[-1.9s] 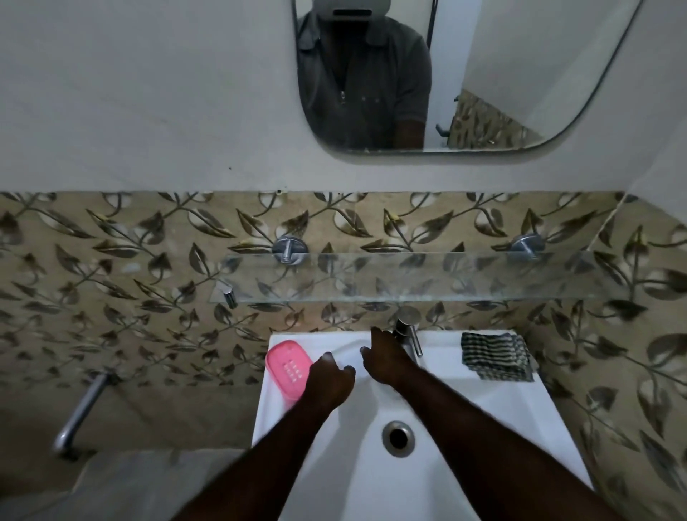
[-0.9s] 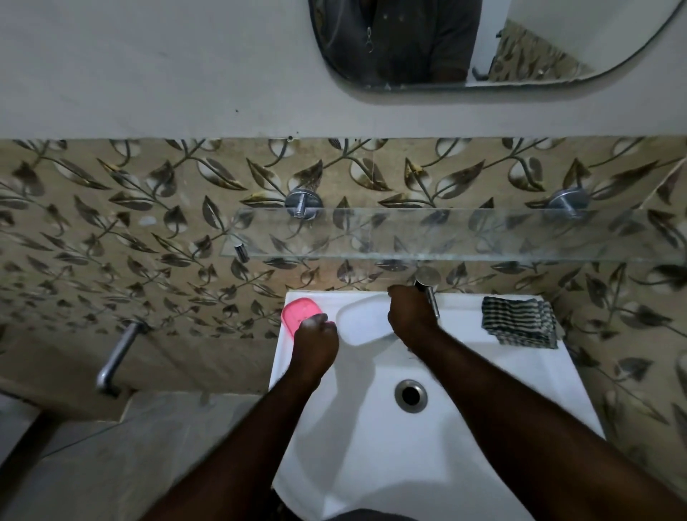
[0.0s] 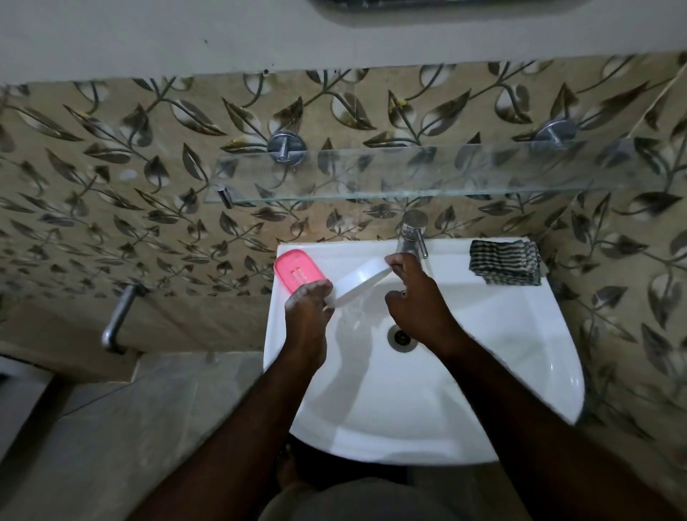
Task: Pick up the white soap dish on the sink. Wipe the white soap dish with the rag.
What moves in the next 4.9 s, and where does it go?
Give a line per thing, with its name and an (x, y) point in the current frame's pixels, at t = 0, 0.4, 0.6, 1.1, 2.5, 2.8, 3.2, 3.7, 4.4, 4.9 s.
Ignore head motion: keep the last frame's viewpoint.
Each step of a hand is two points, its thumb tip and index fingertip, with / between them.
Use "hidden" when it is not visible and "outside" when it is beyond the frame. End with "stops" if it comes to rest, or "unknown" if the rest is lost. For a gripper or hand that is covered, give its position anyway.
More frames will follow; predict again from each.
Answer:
white soap dish: (359, 281) (368, 281) (368, 278) (380, 260) (365, 270) (375, 261) (389, 278) (389, 270) (363, 249) (344, 231)
checkered rag: (506, 262) (506, 262) (506, 262) (506, 262) hidden (491, 258) (501, 260) (459, 283) (391, 247) (356, 265)
left hand: (327, 291)/(332, 284) (339, 291)/(338, 284) (337, 285)/(334, 279) (331, 268)/(322, 251) (365, 247)/(388, 256) (369, 233)/(393, 241) (386, 253)/(401, 258) (383, 232)/(402, 245) (372, 199)/(395, 216) (346, 196)/(369, 192)
right hand: (394, 296)/(384, 264) (382, 286)/(395, 264) (379, 272)/(401, 259) (384, 269)/(403, 237) (450, 232)/(449, 239) (504, 266)/(497, 259) (508, 279)/(508, 279) (476, 252)/(439, 251) (383, 228)/(371, 226) (350, 249)/(337, 243)

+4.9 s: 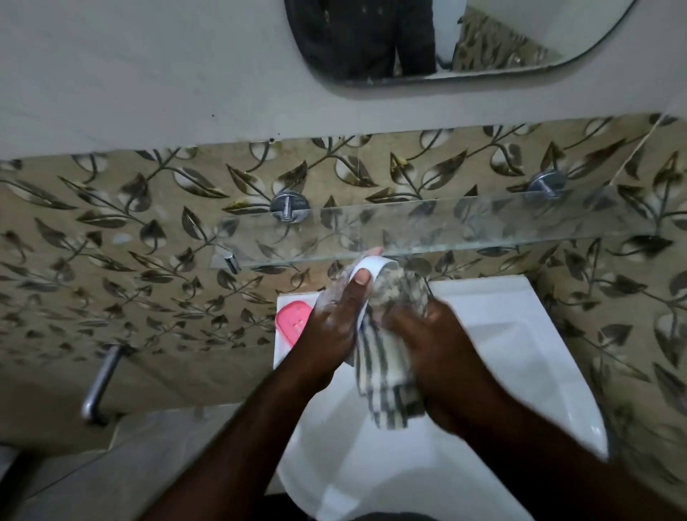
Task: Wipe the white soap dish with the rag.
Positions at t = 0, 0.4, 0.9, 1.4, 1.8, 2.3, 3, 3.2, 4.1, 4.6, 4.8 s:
white soap dish: (366, 301) (367, 291) (371, 284) (358, 306) (359, 303) (370, 297) (377, 296) (372, 282) (357, 304) (349, 303) (356, 305)
checkered rag: (389, 344) (370, 384) (384, 343) (382, 314) (381, 318) (377, 399) (387, 365) (375, 377) (353, 354) (360, 345) (349, 362)
left hand: (365, 264)/(385, 256) (364, 260)/(382, 251) (363, 254)/(382, 243) (358, 273)/(381, 270) (356, 268)/(379, 261) (361, 255)/(371, 250) (363, 252)/(375, 253) (356, 244)/(369, 231) (352, 295)/(375, 275) (338, 279)/(363, 265) (358, 284)/(375, 277)
right hand: (373, 318)/(358, 313) (362, 345)/(347, 341) (375, 306)/(361, 309) (372, 280)/(357, 280) (365, 281)/(355, 284) (367, 353)/(372, 368) (378, 353)/(385, 354) (375, 341)/(376, 349) (355, 376)/(348, 371) (389, 353)/(369, 341) (367, 356)/(355, 354)

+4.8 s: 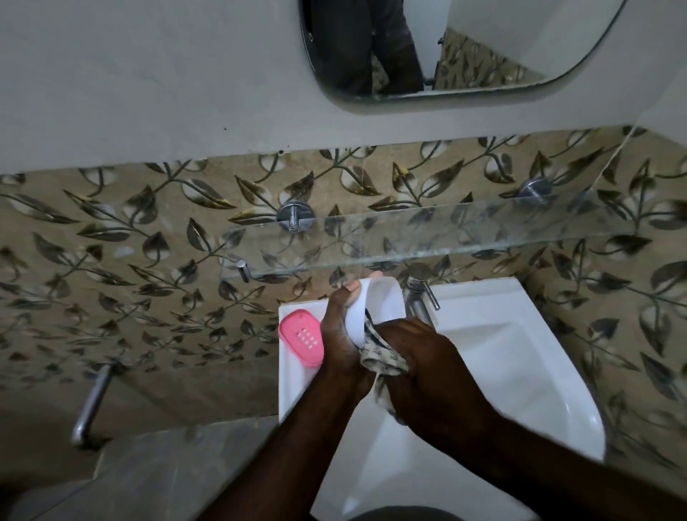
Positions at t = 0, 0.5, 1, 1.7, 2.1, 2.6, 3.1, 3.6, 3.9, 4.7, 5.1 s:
white soap dish: (374, 307) (379, 302) (377, 305) (378, 301) (383, 296) (376, 301) (373, 297) (371, 296) (374, 309) (382, 305) (378, 316)
checkered rag: (380, 359) (392, 349) (394, 344) (404, 337) (405, 340) (388, 374) (387, 363) (397, 362) (430, 316) (392, 351) (402, 358)
left hand: (375, 287)/(389, 280) (371, 278)/(397, 281) (378, 285)/(385, 263) (367, 279)/(391, 258) (357, 256)/(395, 268) (357, 267)/(377, 270) (355, 250)/(375, 265) (345, 244)/(374, 260) (346, 258)/(386, 271) (351, 263)/(393, 278) (351, 268)/(382, 280)
right hand: (387, 355)/(374, 355) (399, 353)/(382, 352) (403, 346)/(383, 333) (419, 347)/(397, 315) (414, 362)/(402, 343) (402, 387)/(368, 367) (407, 363)/(380, 361) (405, 346)/(378, 338) (426, 306)/(428, 283) (405, 367)/(374, 349) (403, 364)/(409, 370)

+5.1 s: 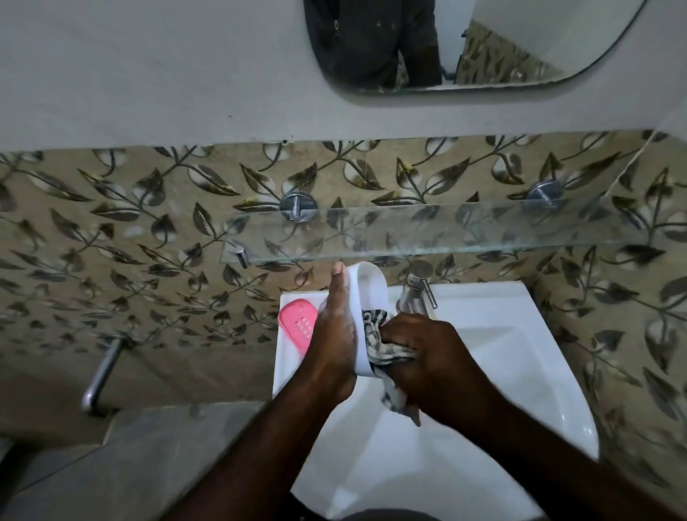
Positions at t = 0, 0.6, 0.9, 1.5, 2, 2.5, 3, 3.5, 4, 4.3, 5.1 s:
white soap dish: (367, 309) (368, 300) (366, 321) (346, 329) (326, 318) (324, 334) (363, 334) (382, 325) (377, 319) (379, 323) (389, 326)
checkered rag: (385, 352) (379, 339) (378, 323) (357, 326) (319, 373) (331, 401) (378, 338) (423, 346) (427, 348) (427, 345) (403, 308)
left hand: (342, 260)/(375, 274) (348, 254)/(381, 274) (349, 266)/(383, 284) (327, 274)/(365, 285) (306, 277)/(340, 292) (304, 284)/(334, 297) (348, 278)/(374, 289) (383, 273)/(387, 290) (378, 298)/(379, 299) (398, 330)/(385, 295) (391, 342)/(412, 329)
right hand: (386, 358)/(390, 364) (369, 329)/(353, 316) (389, 330)/(375, 309) (364, 332)/(343, 305) (307, 359)/(315, 372) (321, 376)/(331, 382) (373, 343)/(372, 324) (416, 313)/(405, 310) (410, 326)/(402, 319) (412, 326)/(409, 316) (424, 317)/(401, 285)

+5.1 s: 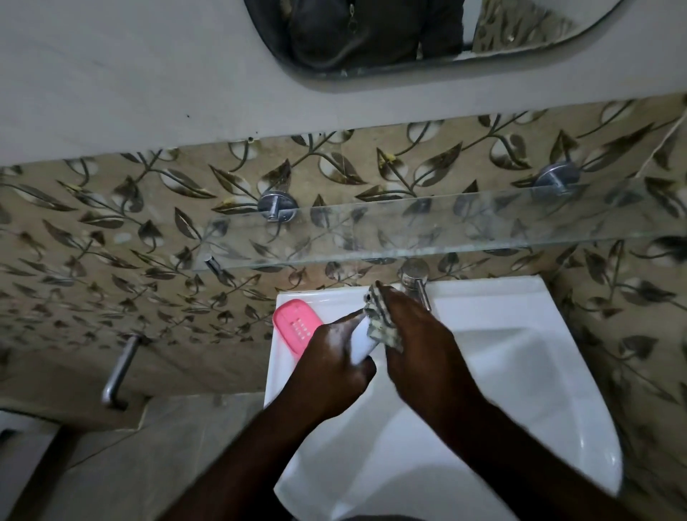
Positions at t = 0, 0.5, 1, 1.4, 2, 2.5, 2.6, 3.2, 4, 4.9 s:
white soap dish: (364, 338) (363, 337) (362, 336) (355, 339) (356, 335) (371, 336) (371, 334) (362, 334) (370, 283) (348, 338)
checkered rag: (381, 318) (349, 360) (383, 316) (377, 324) (389, 328) (419, 322) (416, 322) (382, 310) (326, 345) (382, 316)
left hand: (367, 354)/(388, 342) (368, 363)/(372, 330) (373, 345)/(388, 317) (377, 340)/(371, 294) (367, 362)/(347, 285) (401, 370)/(384, 302) (396, 359)/(391, 326) (373, 351)/(367, 362) (349, 336)/(360, 334) (364, 358)/(357, 358)
right hand: (403, 328)/(381, 291) (373, 353)/(342, 325) (396, 325)/(365, 284) (388, 331)/(357, 286) (380, 325)/(354, 298) (400, 332)/(391, 290) (407, 325)/(383, 287) (403, 319)/(377, 283) (359, 337)/(330, 295) (402, 332)/(367, 285)

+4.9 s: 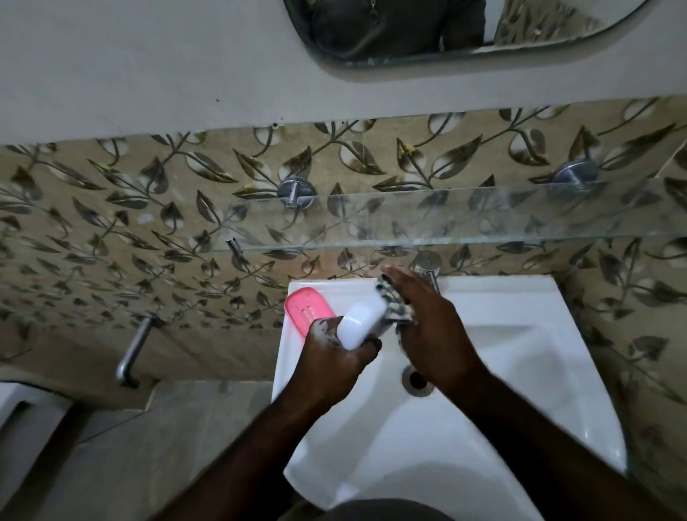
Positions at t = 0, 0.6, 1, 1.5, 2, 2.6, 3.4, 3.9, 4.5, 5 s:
white soap dish: (362, 320) (388, 342) (376, 330) (361, 316) (332, 313) (330, 290) (311, 297) (304, 308) (304, 230) (302, 276)
checkered rag: (395, 302) (444, 334) (392, 330) (389, 302) (353, 303) (362, 286) (345, 348) (319, 310) (267, 290) (293, 253)
left hand: (377, 340)/(370, 339) (396, 372)/(403, 334) (386, 346)/(389, 336) (367, 332)/(356, 345) (353, 321)/(340, 324) (347, 307)/(348, 282) (320, 290)/(319, 267) (305, 266)/(339, 274) (276, 188)/(338, 211) (290, 210)/(330, 212)
right hand: (414, 318)/(382, 271) (414, 326)/(402, 287) (425, 339)/(392, 289) (407, 327)/(379, 267) (376, 316)/(344, 255) (359, 301)/(349, 244) (346, 329)/(327, 322) (328, 322)/(320, 284) (267, 302)/(267, 243) (298, 259)/(292, 198)

